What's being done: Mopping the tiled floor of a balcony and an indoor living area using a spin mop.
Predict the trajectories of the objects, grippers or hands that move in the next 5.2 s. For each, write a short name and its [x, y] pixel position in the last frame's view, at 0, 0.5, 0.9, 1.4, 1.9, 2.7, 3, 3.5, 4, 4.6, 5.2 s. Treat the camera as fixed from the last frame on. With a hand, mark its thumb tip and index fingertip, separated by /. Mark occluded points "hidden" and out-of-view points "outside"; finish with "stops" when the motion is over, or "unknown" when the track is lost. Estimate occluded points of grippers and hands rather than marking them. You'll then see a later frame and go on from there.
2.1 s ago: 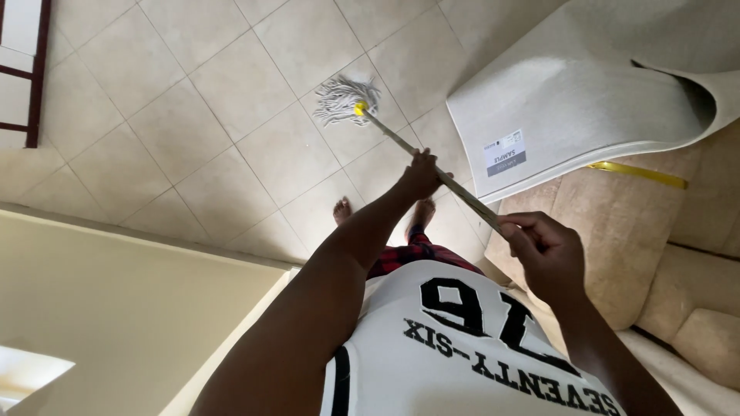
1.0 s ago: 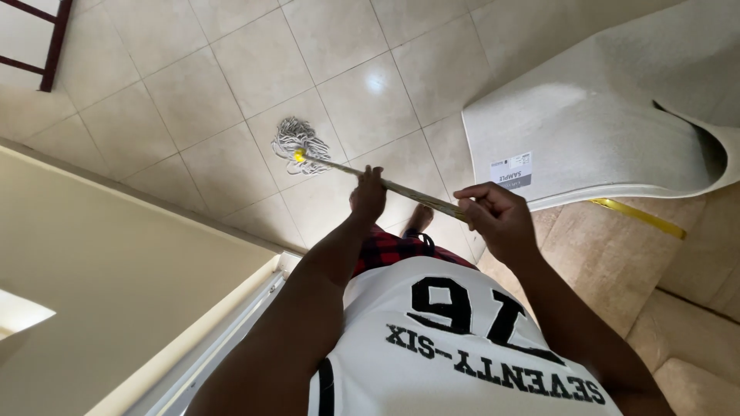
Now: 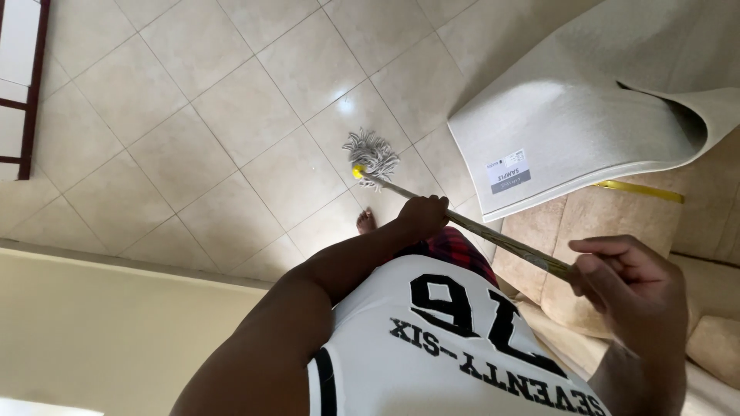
string mop with long gold handle: [405, 193] [416, 141] [441, 112] [530, 127] [491, 106] [468, 130] [475, 147] [473, 97] [541, 140] [500, 102] [489, 96]
left hand: [449, 220]/[442, 210] [445, 166]/[440, 160] [461, 143]/[456, 137] [553, 165]/[542, 159] [509, 149]/[502, 142] [488, 195]/[479, 180] [493, 206]/[486, 201] [468, 150]/[469, 145] [535, 198]/[539, 183] [487, 153]/[486, 148] [466, 164]/[462, 156]
right hand: [586, 259]/[578, 245] [561, 197]/[557, 190] [610, 148]/[604, 143] outside [672, 170]/[671, 168] [628, 203]/[629, 195] [657, 232]/[656, 225] [578, 195]/[577, 190] [715, 237]/[712, 231] [608, 211]/[607, 205] [574, 200]/[574, 195]

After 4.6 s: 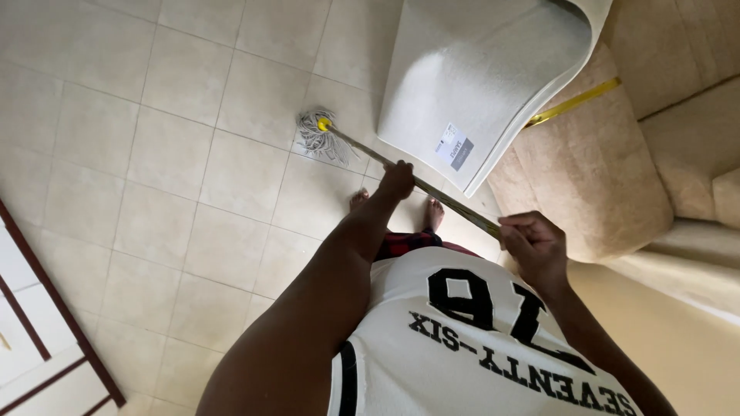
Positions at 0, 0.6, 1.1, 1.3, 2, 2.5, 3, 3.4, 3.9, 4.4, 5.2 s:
string mop with long gold handle: [377, 157] [359, 172] [394, 231] [435, 265] [498, 345] [475, 283] [511, 339] [533, 341] [544, 302] [526, 282] [511, 296]
left hand: [411, 178]/[408, 174] [396, 211]/[390, 203] [419, 259]/[414, 252] [447, 291]/[444, 283] [472, 371]/[476, 363] [444, 302]/[449, 297] [473, 361]/[480, 353] [498, 362]/[505, 353] [524, 335]/[533, 314] [508, 312]/[512, 285] [502, 339]/[498, 312]
right hand: [508, 228]/[505, 222] [456, 269]/[456, 261] [489, 364]/[488, 355] outside outside outside outside outside outside [583, 385]/[583, 382] [581, 409]/[581, 406]

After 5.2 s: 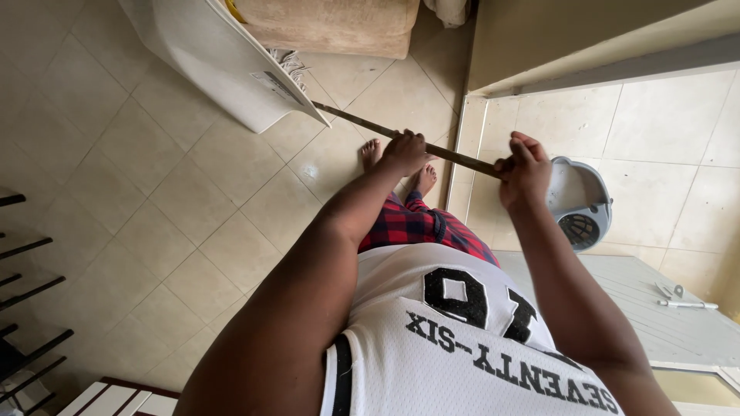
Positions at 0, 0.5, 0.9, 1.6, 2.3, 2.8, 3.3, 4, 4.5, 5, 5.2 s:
string mop with long gold handle: [377, 128] [343, 126] [382, 143] [403, 134] [496, 155] [496, 165] [456, 146] [428, 183] [426, 237] [402, 367] [388, 401]
left hand: [436, 158]/[415, 143] [397, 152]/[376, 130] [454, 176]/[437, 161] [461, 191]/[454, 166] [537, 234]/[539, 204] [522, 248]/[524, 219] [464, 227]/[473, 203] [418, 241]/[418, 240] [415, 274]/[416, 265] [381, 392]/[383, 385] outside
right hand: [514, 139]/[513, 136] [461, 136]/[460, 134] [541, 158]/[538, 153] [558, 220]/[557, 215] [654, 312]/[649, 315] [623, 334]/[624, 333] [528, 311]/[531, 307] [419, 354]/[423, 351] [409, 393]/[415, 388] outside outside

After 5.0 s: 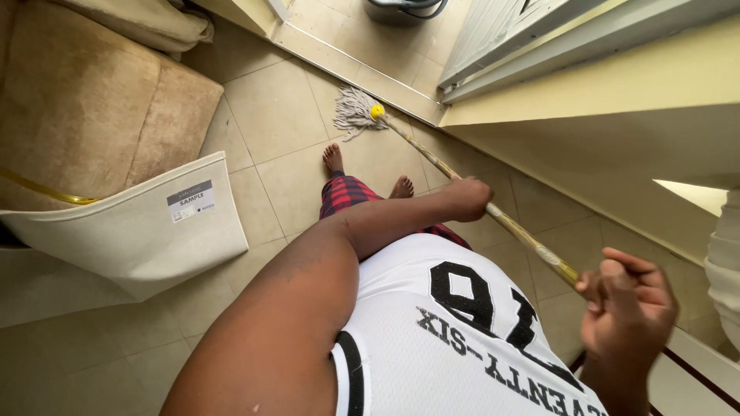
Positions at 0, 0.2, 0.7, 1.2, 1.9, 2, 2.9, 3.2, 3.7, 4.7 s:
string mop with long gold handle: [437, 162] [457, 188] [395, 154] [322, 114] [373, 152] [367, 150] [332, 165] [384, 212] [393, 218] [512, 281]
left hand: [485, 209]/[482, 205] [517, 243]/[512, 237] [443, 199]/[438, 194] [368, 159]/[365, 157] [425, 212]/[417, 209] [420, 211]/[413, 210] [367, 185]/[364, 182] [433, 235]/[425, 229] [432, 241]/[430, 239] [537, 312]/[526, 305]
right hand: [615, 268]/[610, 266] [710, 356]/[700, 325] [524, 264]/[524, 260] [409, 210]/[408, 204] [474, 284]/[474, 277] [478, 285]/[476, 281] [438, 216]/[436, 211] [522, 279]/[518, 271] [528, 296]/[525, 288] outside

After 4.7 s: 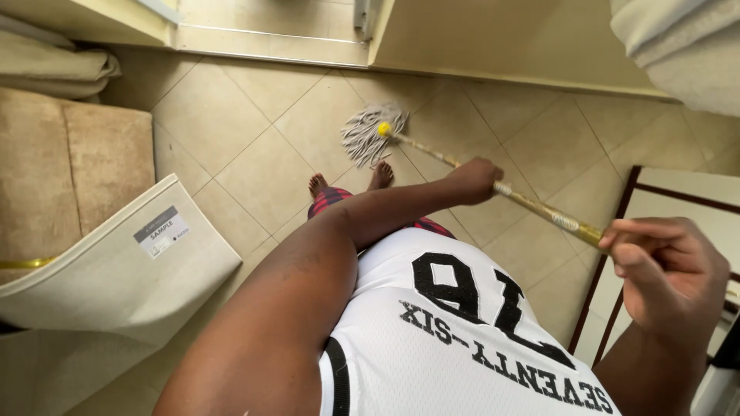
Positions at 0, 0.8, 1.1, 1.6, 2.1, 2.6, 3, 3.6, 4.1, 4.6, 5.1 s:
string mop with long gold handle: [446, 159] [384, 119] [354, 112] [356, 109] [380, 130] [378, 141] [325, 112] [359, 102] [424, 102] [331, 74] [275, 57]
left hand: [502, 191]/[489, 189] [438, 156]/[431, 155] [412, 150]/[405, 149] [420, 144]/[411, 148] [449, 169]/[435, 168] [437, 177]/[429, 175] [391, 138]/[381, 137] [421, 134]/[407, 137] [478, 149]/[474, 148] [392, 118]/[394, 120] [346, 99]/[345, 102]
right hand: [612, 238]/[610, 222] [528, 212]/[521, 211] [493, 203]/[488, 201] [571, 224]/[572, 228] [624, 241]/[613, 246] [534, 217]/[529, 200] [463, 169]/[458, 168] [509, 153]/[484, 173] [627, 185]/[589, 205] [503, 120]/[483, 134] [442, 93]/[428, 96]

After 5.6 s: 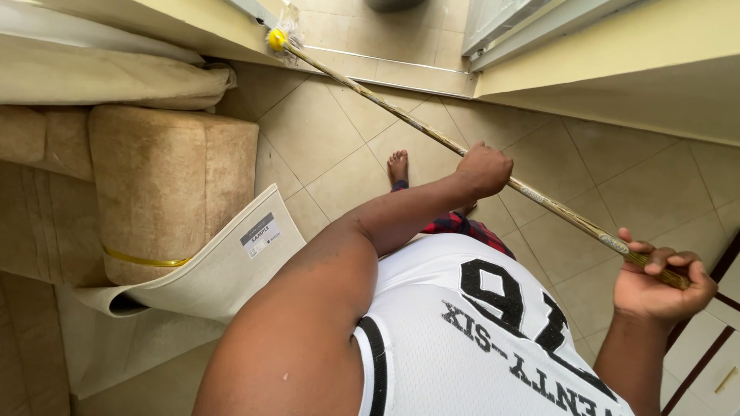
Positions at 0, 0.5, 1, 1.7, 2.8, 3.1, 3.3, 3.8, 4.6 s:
string mop with long gold handle: [423, 128] [399, 148] [421, 138] [447, 134] [444, 155] [440, 145] [432, 144] [407, 139] [424, 137]
left hand: [496, 174]/[493, 179] [456, 187]/[451, 181] [487, 176]/[467, 174] [504, 159]/[496, 153] [504, 173]/[494, 173] [500, 189]/[500, 185] [497, 193]/[494, 183] [469, 184]/[463, 175] [498, 201]/[495, 188]
right hand: [690, 267]/[667, 269] [571, 248]/[557, 250] [583, 272]/[563, 268] [706, 204]/[665, 203] [604, 229]/[607, 235] [599, 233]/[606, 218] [580, 232]/[580, 217] [544, 228]/[531, 234] [605, 287]/[596, 273]

